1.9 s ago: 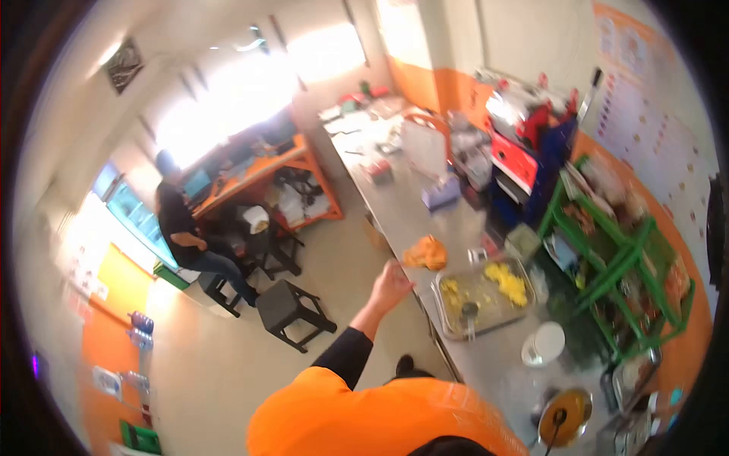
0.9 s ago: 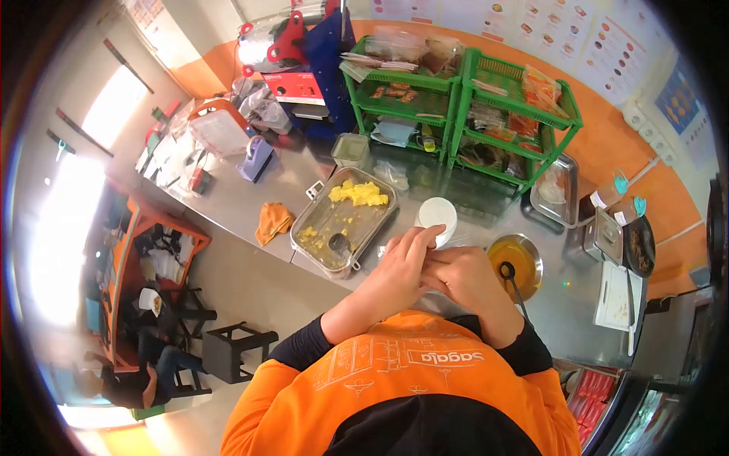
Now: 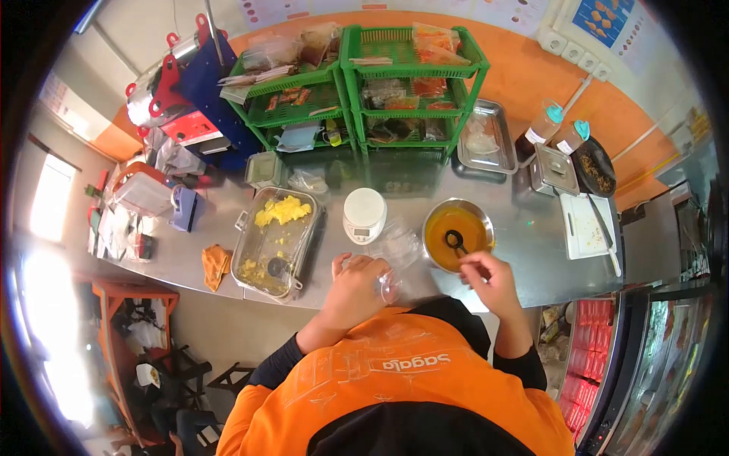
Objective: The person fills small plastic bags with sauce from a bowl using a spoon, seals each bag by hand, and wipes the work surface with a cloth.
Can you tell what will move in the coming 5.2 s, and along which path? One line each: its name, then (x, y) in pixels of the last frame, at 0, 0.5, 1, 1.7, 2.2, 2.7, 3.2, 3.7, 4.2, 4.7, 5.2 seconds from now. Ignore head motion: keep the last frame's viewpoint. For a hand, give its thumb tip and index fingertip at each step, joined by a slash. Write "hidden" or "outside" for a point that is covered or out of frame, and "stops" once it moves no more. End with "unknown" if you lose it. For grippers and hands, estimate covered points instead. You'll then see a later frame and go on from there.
black long-handled spoon: (461, 249) (477, 259) (469, 252) (467, 248) (488, 250) (464, 251) (494, 248) (512, 258) (525, 237) (522, 223) (525, 219)
small clear plastic sauce bag: (388, 286) (407, 291) (395, 270) (392, 265) (394, 264) (386, 266) (393, 266) (402, 265) (427, 236) (453, 219) (454, 216)
left hand: (393, 288)/(386, 276) (414, 298)/(412, 280) (406, 276)/(400, 266) (402, 270)/(395, 259) (404, 269)/(398, 258) (395, 269)/(390, 260) (403, 271)/(397, 261) (412, 271)/(406, 262) (438, 243)/(433, 234) (469, 230)/(459, 222) (470, 228)/(461, 219)
right hand: (461, 271)/(457, 264) (412, 298)/(419, 294) (486, 276)/(496, 272) (489, 269)/(489, 273) (504, 272)/(506, 278) (487, 268)/(488, 275) (510, 270)/(513, 279) (526, 277)/(528, 286) (540, 267)/(544, 275) (540, 257)/(546, 261) (543, 254)/(549, 258)

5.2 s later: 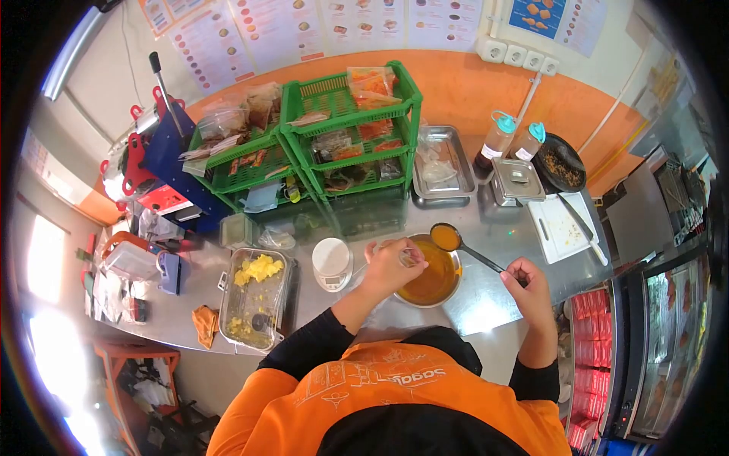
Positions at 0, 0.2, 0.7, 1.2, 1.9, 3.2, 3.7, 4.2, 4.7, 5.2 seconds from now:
black long-handled spoon: (469, 251) (467, 250) (456, 256) (446, 260) (449, 254) hidden (429, 284) stops
small clear plastic sauce bag: (408, 256) (412, 258) (413, 254) (410, 254) (411, 255) (383, 293) (261, 334) (150, 355) (126, 361) (144, 337)
orange cloth: (205, 324) (205, 324) (205, 324) (205, 324) (205, 324) (205, 324) (205, 324) (197, 321) (190, 319) (142, 323)
left hand: (425, 265)/(415, 258) (431, 267)/(420, 259) (431, 263)/(418, 252) (428, 262)/(412, 235) (427, 262)/(416, 248) (406, 321)/(402, 301) (228, 326)/(251, 289) (134, 357)/(142, 324) (113, 358)/(122, 330) (136, 327)/(151, 320)
right hand: (502, 276)/(509, 279) (504, 276)/(512, 279) (496, 281)/(508, 278) (495, 283)/(507, 281) (484, 282)/(495, 283) (397, 314)/(387, 292) (278, 330)/(264, 319) (190, 315)/(191, 311) (183, 307)/(188, 307) (131, 309)/(139, 310)

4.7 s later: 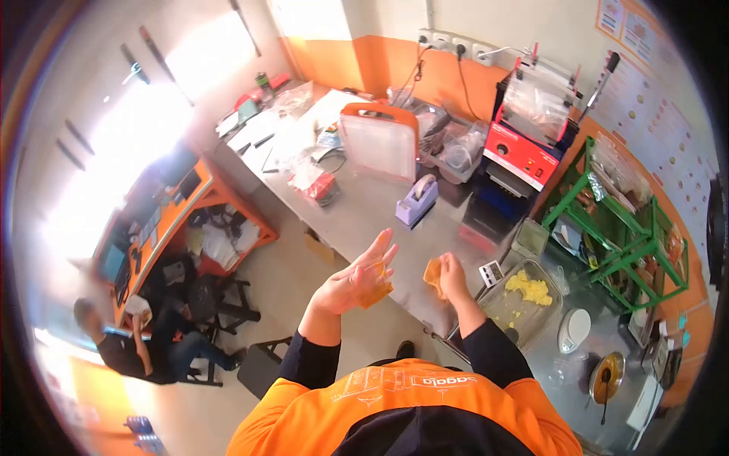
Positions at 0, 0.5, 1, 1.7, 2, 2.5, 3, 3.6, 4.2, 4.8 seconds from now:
small clear plastic sauce bag: (374, 287) (431, 279) (444, 271) (443, 270) (441, 267) (439, 263) (437, 260) (430, 279) hidden hidden
orange cloth: (434, 275) (459, 268) (475, 269) (482, 268) (462, 288) (467, 266) (464, 269) (446, 279) (416, 297) (411, 302)
left hand: (358, 271)/(391, 237) (438, 262)/(461, 270) (457, 242)/(481, 230) (459, 249)/(483, 229) (454, 238)/(475, 229) (452, 234)/(474, 229) (447, 234)/(464, 229) (452, 249)/(467, 235) (432, 265)/(445, 237) (422, 276)/(435, 244)
right hand: (439, 259)/(440, 261) (463, 241)/(463, 248) (507, 243)/(490, 233) (510, 239)/(490, 234) (488, 254)/(470, 259) (498, 251)/(476, 244) (501, 255)/(481, 246) (463, 263)/(458, 249) (436, 261)/(433, 259) (424, 271)/(426, 267)

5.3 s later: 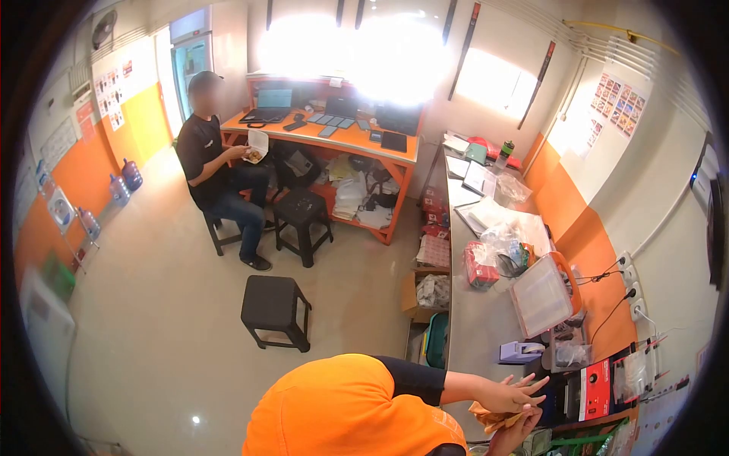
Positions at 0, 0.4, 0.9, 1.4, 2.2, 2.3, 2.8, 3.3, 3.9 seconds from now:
small clear plastic sauce bag: hidden hidden hidden hidden (455, 361) (462, 364) (467, 376) stops
orange cloth: (494, 417) (493, 416) (491, 411) (482, 406) (463, 396) (455, 391) (460, 398) (458, 394) (461, 391)
left hand: (528, 411)/(540, 403) (525, 410)/(538, 401) (521, 398)/(537, 386) (448, 369)/(466, 353) (455, 372)/(468, 346) (456, 372)/(465, 354) (463, 376)/(464, 368) (444, 347)/(460, 321) (106, 279)/(53, 305)
right hand: (526, 410)/(523, 407) (525, 409)/(520, 406) (521, 406)/(519, 403) (479, 376)/(478, 370) (462, 366)/(464, 367) (468, 368)/(471, 369) (477, 381)/(478, 381) (475, 379)/(475, 378) (478, 373)/(478, 375)

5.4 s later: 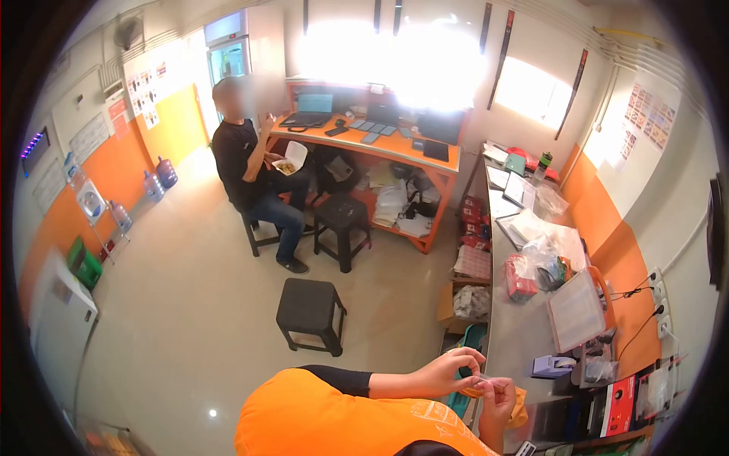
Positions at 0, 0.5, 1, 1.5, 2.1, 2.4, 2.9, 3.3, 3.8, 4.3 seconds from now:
small clear plastic sauce bag: (478, 385) (471, 378) (455, 376) (447, 378) (455, 371) (453, 366) (456, 362) (495, 355) (531, 397) (554, 429)
left hand: (474, 382)/(472, 376) (467, 377)/(465, 370) (452, 372)/(450, 368) (445, 372)/(441, 369) (129, 258)/(91, 266) unknown
right hand: (487, 384)/(489, 384) (478, 376)/(483, 376) (460, 373)/(464, 372) (451, 374)/(455, 371) (465, 367)/(469, 366) (462, 358)/(465, 358) (468, 355)/(472, 354) (497, 352)/(499, 349) (528, 400)/(532, 397) (554, 437)/(559, 436)

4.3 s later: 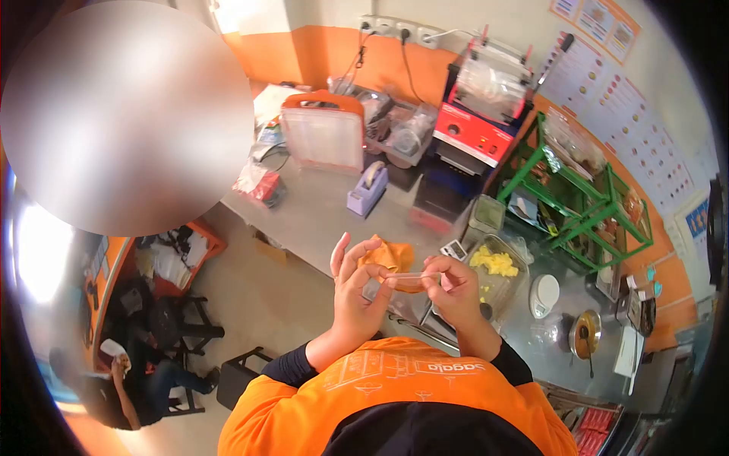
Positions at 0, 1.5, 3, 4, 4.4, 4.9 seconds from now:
left hand: (389, 280)/(386, 276) (441, 326)/(426, 305) (474, 271)/(474, 263) (579, 300)/(586, 312) (568, 326)/(566, 320) (560, 329)/(556, 326)
right hand: (423, 281)/(425, 276) (573, 216)/(572, 208) (536, 330)/(546, 327) (558, 333)/(558, 335) (578, 324)/(576, 327) (567, 326)/(567, 324)

